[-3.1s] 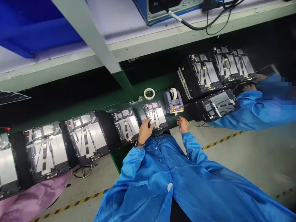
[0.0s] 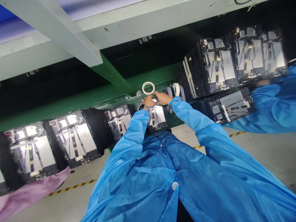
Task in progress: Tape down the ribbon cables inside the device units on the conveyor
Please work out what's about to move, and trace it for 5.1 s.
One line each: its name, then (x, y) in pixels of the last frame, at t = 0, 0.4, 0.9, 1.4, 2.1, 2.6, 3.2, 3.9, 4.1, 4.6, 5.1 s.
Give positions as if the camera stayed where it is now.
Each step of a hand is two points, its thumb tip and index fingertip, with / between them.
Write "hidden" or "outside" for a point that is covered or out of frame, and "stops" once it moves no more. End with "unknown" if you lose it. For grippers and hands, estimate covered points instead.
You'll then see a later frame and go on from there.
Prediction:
short strip of white tape: hidden hidden hidden (158, 90) (152, 96) (147, 101) (143, 99) (144, 102) (145, 104) (144, 108) (145, 107)
left hand: (157, 104)/(155, 99) (158, 104)/(154, 98) (158, 104)/(155, 99) (158, 103)/(155, 99) (158, 104)/(155, 99) (143, 110)/(140, 106) (144, 108)/(142, 108) (144, 107)/(142, 107) (144, 107)/(142, 107) (144, 108)/(140, 106) (144, 108)/(144, 105)
right hand: (158, 102)/(154, 94) (158, 103)/(155, 94) (157, 103)/(155, 95) (163, 102)/(159, 91) (161, 113)/(161, 101) (151, 110)/(148, 101) (149, 105)/(142, 99) (149, 106)/(143, 101) (147, 108)/(146, 103) (149, 110)/(146, 107) (150, 108)/(146, 107)

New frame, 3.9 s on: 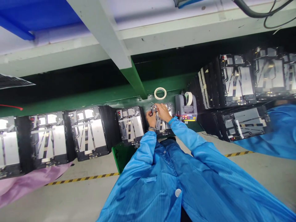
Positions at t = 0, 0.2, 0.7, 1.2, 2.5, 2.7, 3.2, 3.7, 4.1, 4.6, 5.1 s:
open device unit with silver panel and ribbon cables: (162, 119) (162, 119) (162, 119) (162, 119) (162, 119) (162, 119) (163, 119) (162, 121) (129, 125) (127, 125) (126, 125)
small black tool: (150, 113) (150, 113) (150, 113) (151, 112) (151, 112) (152, 112) hidden hidden hidden (123, 133) (165, 122)
left hand: (154, 111)/(152, 111) (154, 111)/(152, 111) (154, 112)/(150, 109) (154, 112)/(154, 109) (154, 111)/(155, 109) (155, 111)/(154, 110) (160, 121)/(154, 116) (157, 129)/(148, 121) (125, 131)/(116, 127) (129, 132)/(119, 126) (168, 124)/(168, 120)
right hand: (159, 110)/(154, 105) (158, 113)/(157, 107) (159, 114)/(157, 111) (160, 113)/(157, 112) (159, 116)/(156, 109) (164, 115)/(161, 110) (169, 124)/(171, 118) (166, 131)/(170, 121) (136, 139)/(140, 124) (151, 134)/(150, 129) (190, 124)/(190, 125)

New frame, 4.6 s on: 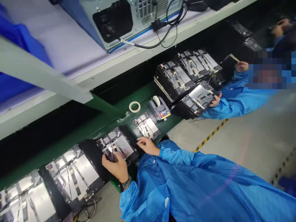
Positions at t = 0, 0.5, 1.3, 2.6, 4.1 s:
small black tool: (112, 157) (148, 128) hidden hidden hidden
short strip of white tape: hidden (165, 119) (168, 119) hidden (137, 106)
left hand: (118, 152)/(106, 152) (151, 128)/(149, 124) (148, 117)/(144, 115) (147, 117)/(144, 117) (147, 117)/(142, 114)
right hand: (140, 144)/(138, 139) (168, 119)/(169, 120) (164, 118)/(168, 119) (142, 111)/(141, 109) (146, 114)/(139, 106)

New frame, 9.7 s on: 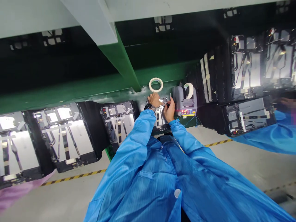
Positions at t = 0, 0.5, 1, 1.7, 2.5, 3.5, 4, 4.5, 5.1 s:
open device unit with silver panel and ribbon cables: (119, 123) (119, 123) (119, 123) (119, 123) (119, 123) (121, 121) (116, 121) (116, 117) (114, 117)
left hand: (164, 104)/(160, 98) (163, 104)/(160, 99) (164, 103)/(160, 99) (166, 105)/(160, 98) (158, 139)/(158, 135) (109, 144)/(116, 132) unknown
right hand: (166, 105)/(171, 96) (167, 103)/(171, 94) (167, 104)/(170, 95) (168, 117)/(173, 106) (154, 124)/(158, 113) (133, 111)/(124, 111) (126, 110)/(118, 112) (132, 110)/(136, 104) (164, 113)/(165, 112)

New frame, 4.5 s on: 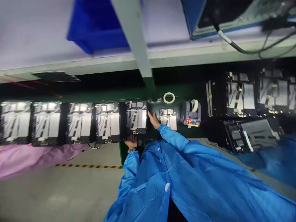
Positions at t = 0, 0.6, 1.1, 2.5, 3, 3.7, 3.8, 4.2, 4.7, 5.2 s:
short strip of white tape: hidden (172, 120) (165, 115) (164, 114) (163, 114) (163, 114) (163, 114) (164, 112) hidden hidden
left hand: (138, 133)/(139, 133) (162, 118)/(160, 115) (163, 117)/(161, 115) (162, 115)/(160, 113) (162, 115)/(162, 112) stops
right hand: (149, 113)/(152, 110) (173, 120)/(173, 120) (165, 115)/(166, 112) (164, 117)/(164, 115) (165, 117)/(164, 114) (166, 116)/(164, 115) (167, 115)/(164, 115) (166, 118)/(165, 114) (166, 118)/(164, 115) (174, 124)/(176, 119)

